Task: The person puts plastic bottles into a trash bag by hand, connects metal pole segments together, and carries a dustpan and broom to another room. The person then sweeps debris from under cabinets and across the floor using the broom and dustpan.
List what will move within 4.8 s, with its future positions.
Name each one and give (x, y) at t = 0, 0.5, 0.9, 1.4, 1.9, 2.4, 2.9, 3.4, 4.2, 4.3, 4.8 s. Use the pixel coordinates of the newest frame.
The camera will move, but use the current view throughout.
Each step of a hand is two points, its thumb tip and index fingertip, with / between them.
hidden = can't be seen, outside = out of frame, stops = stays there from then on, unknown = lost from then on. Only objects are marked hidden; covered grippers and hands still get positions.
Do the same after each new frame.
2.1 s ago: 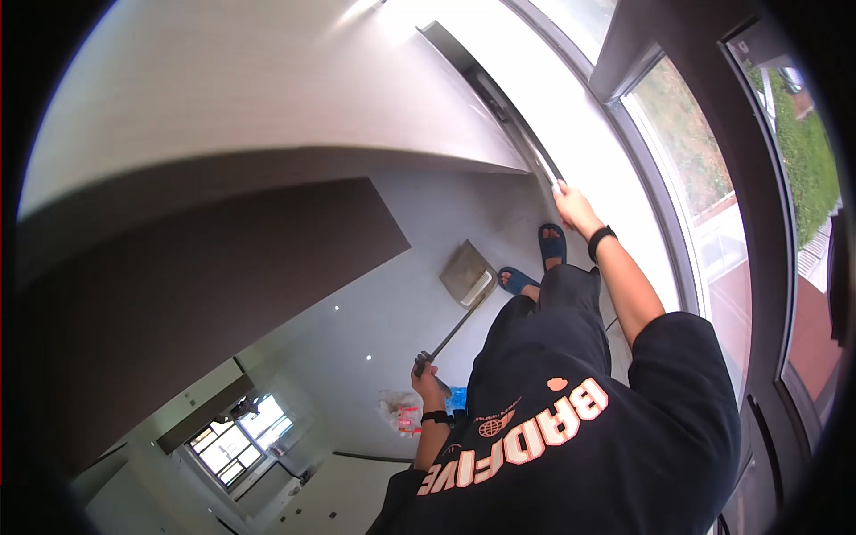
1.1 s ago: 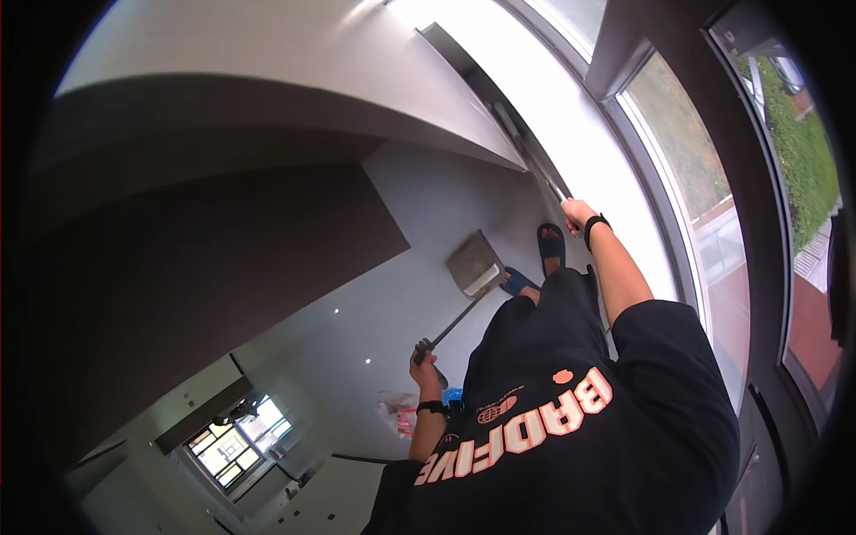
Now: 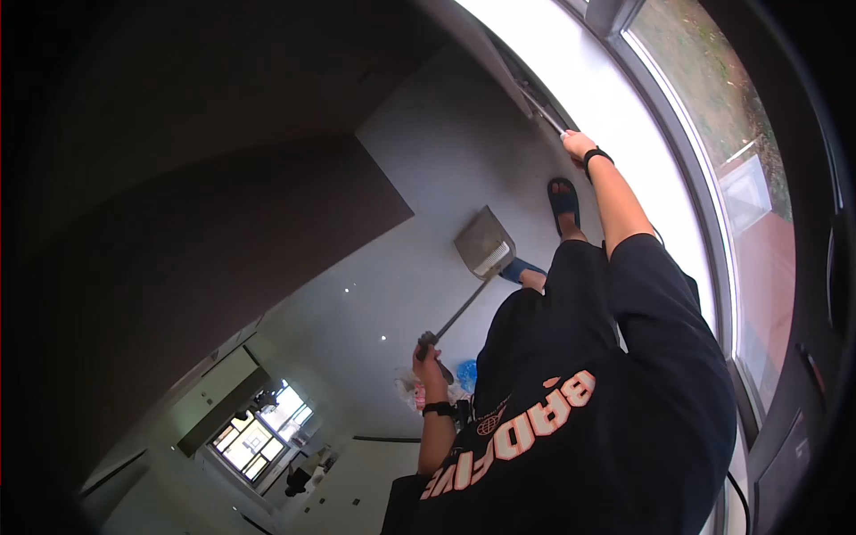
long-handled grey broom: (538, 107) (601, 176) (617, 212) (615, 171) (593, 141) (630, 217) (621, 187) (609, 152) (623, 180) (609, 152) (627, 197)
long-handled beige dustpan: (488, 253) (478, 251) (467, 277) (494, 279) (523, 263) (522, 240) (537, 249) (533, 257) (538, 242) (545, 245) (536, 250)
left hand: (432, 347)/(423, 342) (439, 330)/(429, 322) (434, 324)/(426, 318) (439, 335)/(433, 332) (447, 348)/(448, 347) (457, 307)/(450, 298) (462, 308)/(457, 300) (469, 322)/(462, 313) (468, 306)/(461, 298) (473, 311)/(465, 301) (472, 314)/(465, 304)
right hand: (562, 133)/(563, 136) (635, 220)/(634, 233) (644, 271)/(640, 280) (638, 221)/(631, 212) (610, 172)/(607, 174) (651, 274)/(646, 277) (647, 251)/(641, 250) (631, 206)/(628, 214) (650, 235)/(645, 239) (636, 202)/(630, 204) (650, 256)/(648, 261)

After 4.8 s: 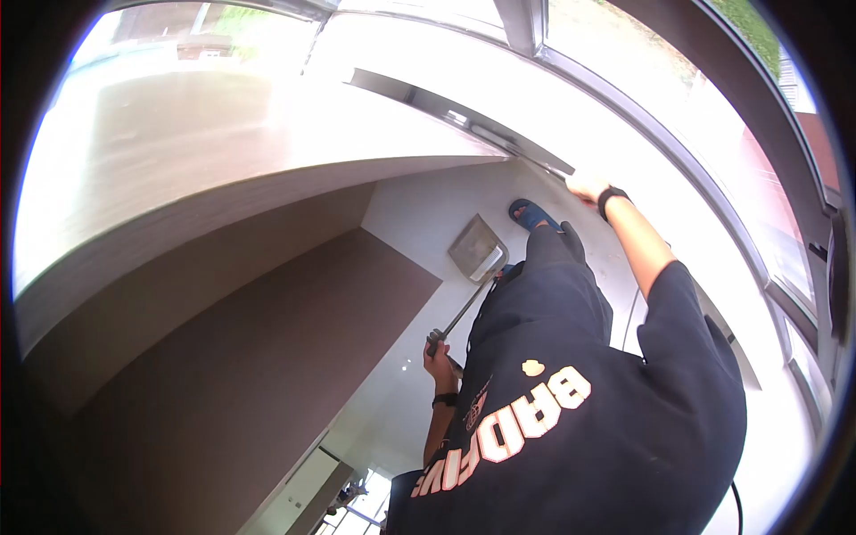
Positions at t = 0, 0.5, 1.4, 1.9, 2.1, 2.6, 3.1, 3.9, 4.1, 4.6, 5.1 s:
long-handled grey broom: (524, 154) (492, 140) (509, 150) (462, 113) (480, 129) (565, 174) (475, 122) (444, 118) (422, 110) (488, 144) (484, 159)
long-handled beige dustpan: (480, 257) (469, 259) (481, 253) (488, 263) (478, 258) (473, 223) (477, 241) (461, 257) (457, 249) (459, 268) (463, 284)
left hand: (441, 342)/(433, 336) (431, 335)/(422, 331) (435, 340)/(427, 334) (436, 330)/(427, 324) (427, 329)/(419, 324) (422, 310)/(414, 304) (423, 322)/(416, 317) (421, 341)/(413, 336) (422, 350)/(414, 345) (425, 348)/(416, 341) (430, 347)/(421, 342)
right hand: (580, 194)/(582, 200) (545, 187)/(550, 194) (548, 197)/(551, 198) (551, 177)/(543, 153) (612, 209)/(597, 178) (722, 303)/(721, 286) (593, 192)/(593, 183) (491, 153)/(488, 155) (421, 109)/(427, 113) (533, 174)/(532, 177) (540, 207)/(542, 212)

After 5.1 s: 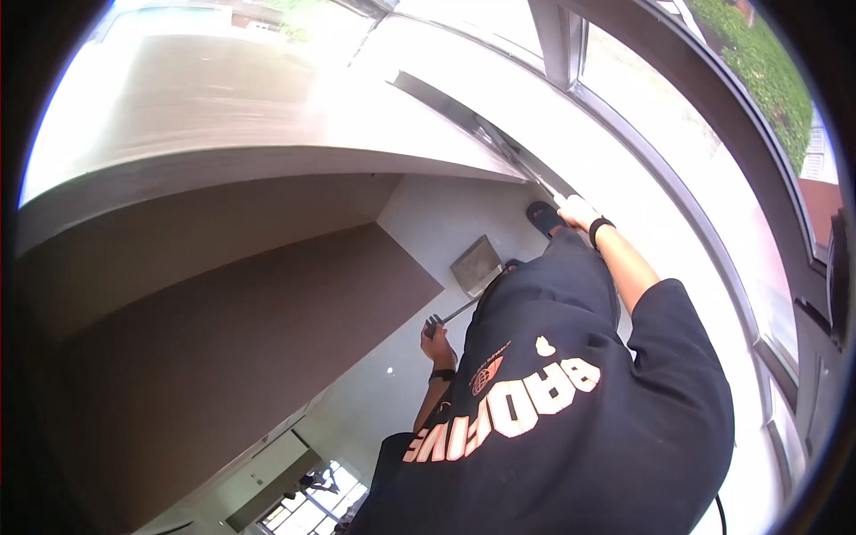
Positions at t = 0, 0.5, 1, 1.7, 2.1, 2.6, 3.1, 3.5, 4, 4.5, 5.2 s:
long-handled grey broom: (520, 163) (536, 165) (506, 174) (454, 236) (428, 200) (439, 218) (358, 256) (269, 258) (275, 287) (319, 326) (279, 325)
long-handled beige dustpan: (479, 273) (491, 243) (401, 233) (380, 289) (388, 258) (365, 302) (342, 336) (333, 340) (337, 352) (409, 387) (386, 389)
left hand: (439, 325)/(431, 320) (438, 306)/(431, 301) (391, 303)/(378, 299) (369, 344)/(360, 344) (372, 324)/(363, 326) (360, 351)/(353, 353) (360, 365)/(352, 362) (374, 386)/(368, 384) (386, 387)/(387, 392) (460, 407)/(463, 409) (435, 426)/(439, 424)
right hand: (561, 211)/(562, 216) (564, 201)/(564, 195) (557, 218)/(553, 204) (517, 276)/(514, 257) (471, 214)/(472, 212) (468, 235)/(467, 240) (389, 265)/(394, 266) (288, 265)/(286, 263) (303, 308)/(303, 307) (341, 313)/(340, 309) (303, 325)/(303, 322)

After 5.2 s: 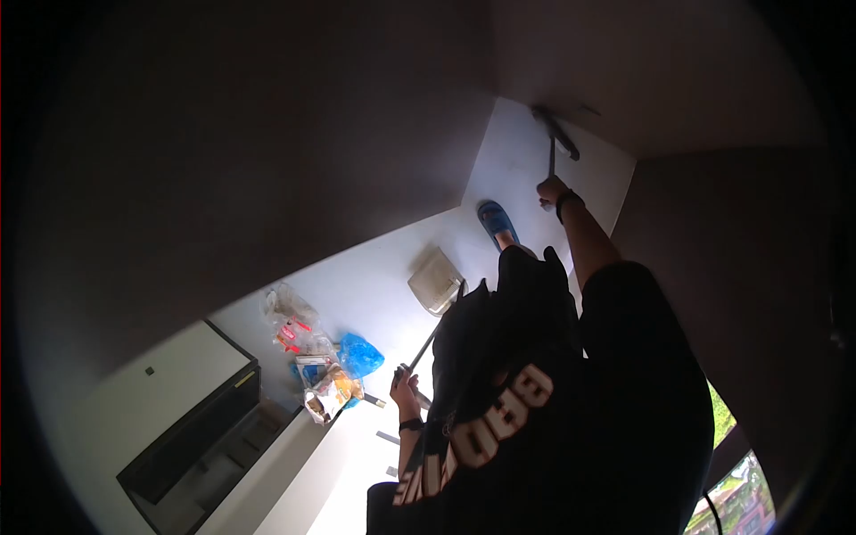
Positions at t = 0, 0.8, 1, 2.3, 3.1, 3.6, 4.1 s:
long-handled grey broom: (552, 152) (531, 130) (508, 125) (574, 217) (577, 341) (566, 302) (557, 201)
long-handled beige dustpan: (439, 288) (411, 268) (403, 265) (439, 259) (445, 255) (446, 263) (474, 267)
left hand: (407, 368)/(404, 364) (392, 352)/(391, 350) (373, 351)/(373, 349) (383, 322)/(380, 318) (382, 285)/(380, 283) (384, 281)/(382, 279) (418, 299)/(414, 291)
right hand: (544, 196)/(547, 198) (541, 181)/(541, 183) (526, 177)/(526, 172) (602, 267)/(602, 273) (588, 388)/(590, 390) (559, 361)/(560, 365) (554, 230)/(551, 232)

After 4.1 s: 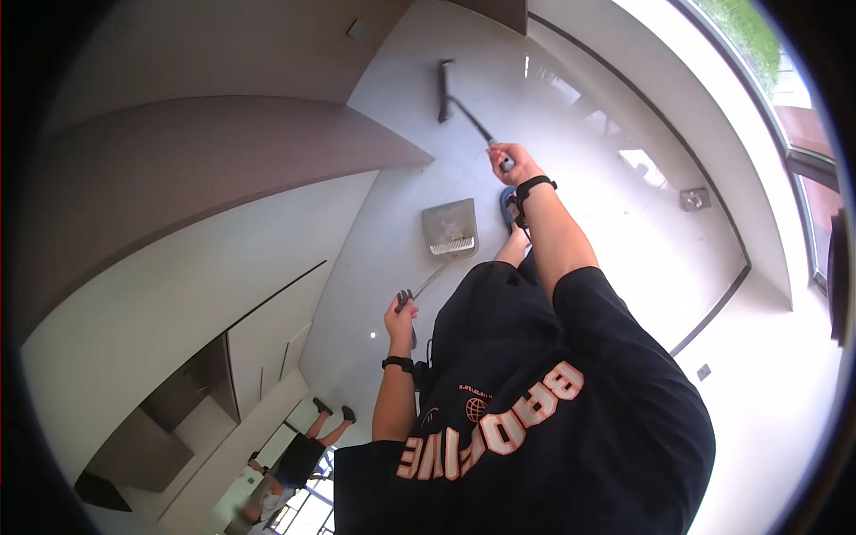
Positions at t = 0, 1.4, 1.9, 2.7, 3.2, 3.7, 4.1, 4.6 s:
long-handled grey broom: (469, 116) (569, 143) (652, 265) (519, 127) (407, 30) (420, 43) (388, 94) (394, 165)
long-handled beige dustpan: (451, 235) (483, 235) (502, 214) (468, 178) (439, 62) (365, 91) (359, 137) (374, 257)
left hand: (409, 300)/(405, 293) (431, 297)/(429, 295) (446, 273)/(443, 271) (423, 226)/(422, 220) (425, 126)/(412, 122) (351, 176)/(347, 163) (356, 233)/(349, 219) (373, 325)/(368, 321)
right hand: (493, 146)/(490, 149) (585, 189)/(581, 191) (641, 285)/(642, 287) (535, 203)/(538, 211) (434, 61)/(430, 58) (478, 67)/(473, 60) (439, 81)/(438, 84) (441, 154)/(443, 152)

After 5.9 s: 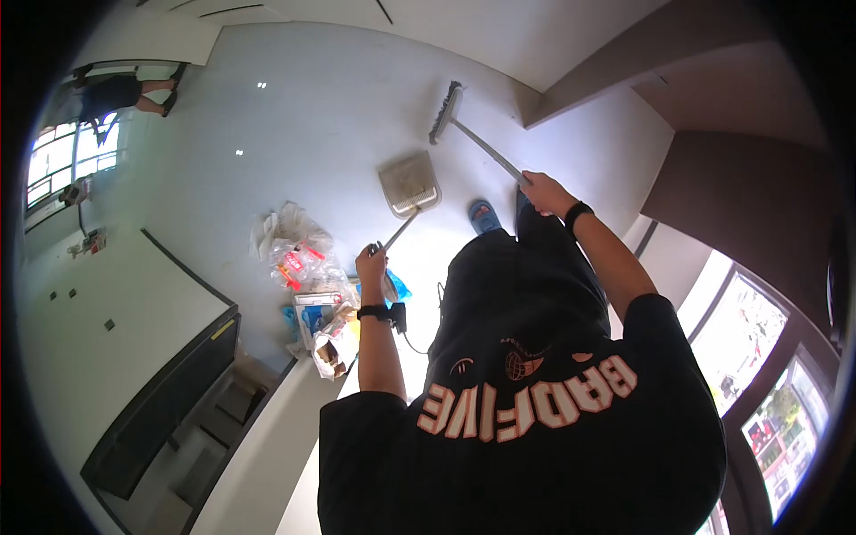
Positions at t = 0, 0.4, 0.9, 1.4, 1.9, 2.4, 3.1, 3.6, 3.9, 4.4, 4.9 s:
long-handled grey broom: (481, 143) (544, 144) (617, 189) (643, 192) (667, 236) (668, 229) (680, 296) (640, 297) (664, 303) (662, 258) (654, 334)
long-handled beige dustpan: (411, 190) (456, 234) (502, 213) (519, 160) (602, 190) (605, 218) (624, 278) (594, 233) (596, 199) (618, 227) (586, 222)
left hand: (382, 248)/(381, 248) (411, 283)/(410, 283) (451, 253)/(451, 255) (480, 218)/(476, 218) (566, 213)/(559, 207) (575, 234)/(565, 224) (598, 298)/(591, 285) (564, 250)/(557, 238) (559, 233)/(550, 219) (591, 255)/(584, 245) (552, 242)/(543, 233)
right hand: (525, 188)/(523, 180) (563, 181)/(560, 185) (625, 241)/(622, 237) (646, 232)/(641, 237) (661, 268)/(657, 273) (659, 258)/(653, 262) (666, 311)/(662, 310) (633, 322)/(628, 324) (651, 324)/(647, 319) (652, 289)/(649, 284) (639, 347)/(635, 345)

